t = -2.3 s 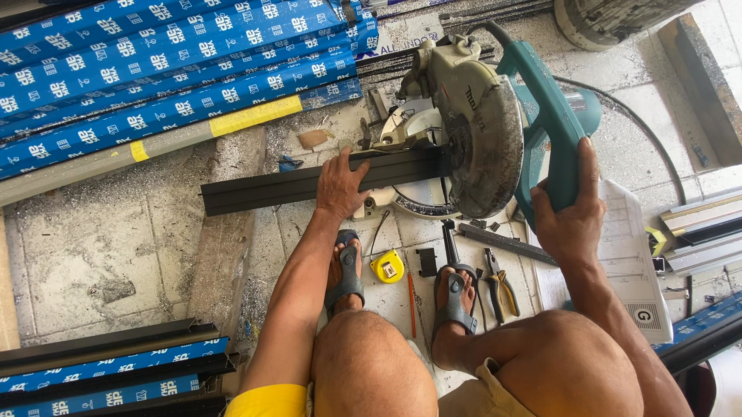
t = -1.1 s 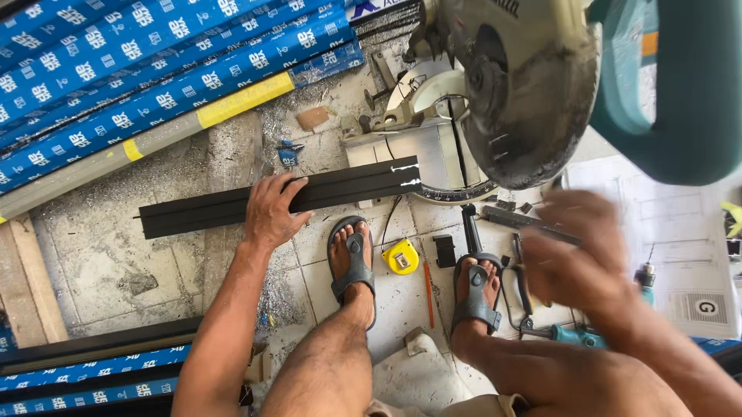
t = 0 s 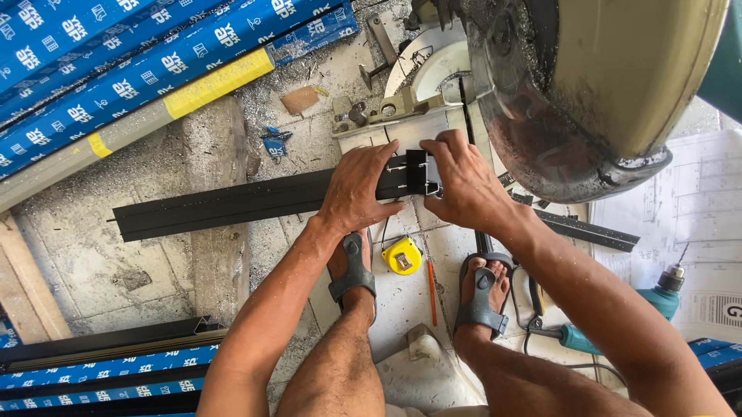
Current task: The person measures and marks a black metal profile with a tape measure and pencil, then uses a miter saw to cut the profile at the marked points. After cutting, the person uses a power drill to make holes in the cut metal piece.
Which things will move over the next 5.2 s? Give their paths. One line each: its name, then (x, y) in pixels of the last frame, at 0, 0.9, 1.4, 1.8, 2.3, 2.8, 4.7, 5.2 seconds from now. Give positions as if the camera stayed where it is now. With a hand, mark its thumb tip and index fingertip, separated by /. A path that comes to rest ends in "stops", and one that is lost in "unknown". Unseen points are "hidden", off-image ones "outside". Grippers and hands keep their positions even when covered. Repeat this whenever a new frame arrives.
long black metal profile: (269, 198) (262, 198) (274, 195) (282, 195) (293, 201) (301, 205) (250, 217) (247, 225)
small black profile offcut: (421, 173) (399, 177) (407, 175) (409, 172) (413, 171) (416, 172) (396, 180) (390, 184)
teal power drill: (643, 315) (643, 315) (643, 315) (643, 315) (643, 315) (643, 315) hidden (445, 237)
left hand: (401, 203)/(396, 144) (406, 195)/(398, 135) (406, 193)/(400, 138) (411, 192)/(403, 144) (416, 188)/(406, 144) (420, 186)/(408, 145) (406, 192)/(391, 151) (401, 194)/(383, 155)
right hand: (436, 197)/(424, 143) (417, 200)/(398, 153) (430, 223)/(442, 164) (423, 235)/(445, 180) (523, 242)/(551, 215) (643, 349)/(633, 346) unknown

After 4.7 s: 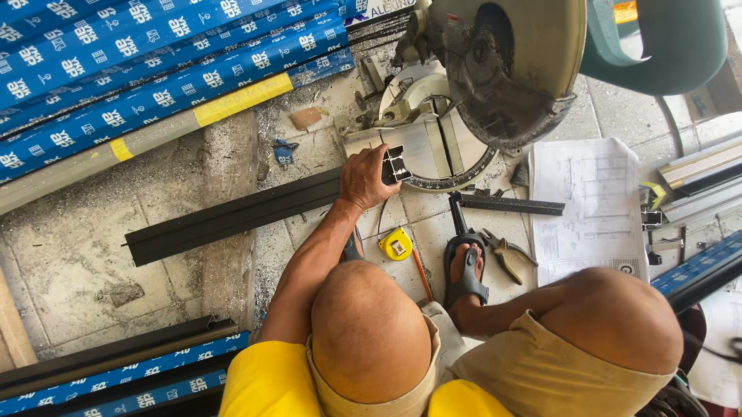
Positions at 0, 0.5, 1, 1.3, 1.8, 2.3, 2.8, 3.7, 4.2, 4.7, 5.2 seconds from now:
teal power drill: hidden (456, 158) (430, 149) (427, 149) (426, 148) (419, 153) (409, 159) (415, 158) (418, 159) (418, 157) (422, 153)

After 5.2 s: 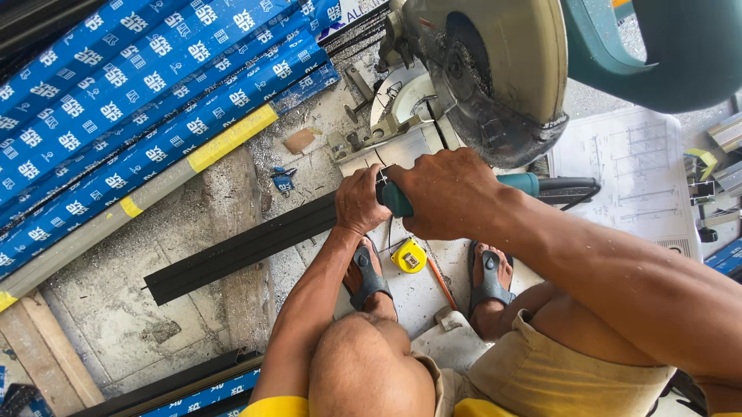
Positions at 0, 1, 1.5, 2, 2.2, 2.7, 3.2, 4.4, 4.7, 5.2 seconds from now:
long black metal profile: (274, 235) (263, 237) (262, 236) (263, 238) (265, 237) (267, 235) (268, 234) (265, 235) (252, 235) (252, 235)
small black profile offcut: (381, 184) (390, 189) (391, 191) (391, 193) (390, 193) (389, 193) (388, 193) (392, 185) (390, 204) (386, 235)
teal power drill: (405, 195) (396, 170) (386, 176) (386, 177) (388, 176) (390, 177) (392, 177) (425, 168) (417, 174) (401, 173)
left hand: (386, 194)/(379, 165) (395, 201)/(378, 166) (395, 199)/(378, 169) (398, 198)/(377, 168) (399, 198)/(377, 169) (399, 198)/(379, 170) (399, 199)/(379, 168) (395, 201)/(376, 167) (403, 236)/(372, 202) (384, 236)/(366, 218)
right hand: (408, 225)/(403, 187) (397, 194)/(411, 166) (385, 205)/(390, 163) (388, 206)/(394, 162) (389, 207)/(395, 163) (390, 204)/(397, 162) (390, 206)/(397, 165) (425, 200)/(429, 155) (422, 205)/(420, 159) (401, 200)/(408, 164)

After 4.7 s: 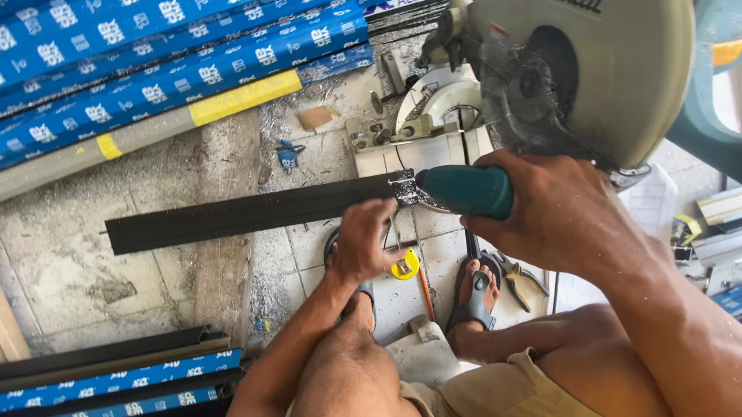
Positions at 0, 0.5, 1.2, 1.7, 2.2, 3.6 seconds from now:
long black metal profile: (262, 211) (262, 211) (249, 217) (251, 221) (250, 220) (290, 195)
small black profile offcut: (399, 205) (388, 236) (380, 228) stops
teal power drill: (472, 190) (448, 183) (430, 191) (454, 198) (437, 203) (642, 347)
left hand: (413, 244)/(395, 203) (394, 239)/(381, 218) (361, 211)/(336, 177) (358, 211)/(335, 176) (358, 211)/(333, 175) (261, 184)/(270, 206)
right hand: (471, 224)/(478, 175) (443, 212)/(456, 175) (438, 228)/(439, 180) (457, 230)/(465, 181) (437, 235)/(448, 188) (669, 362)/(645, 346)

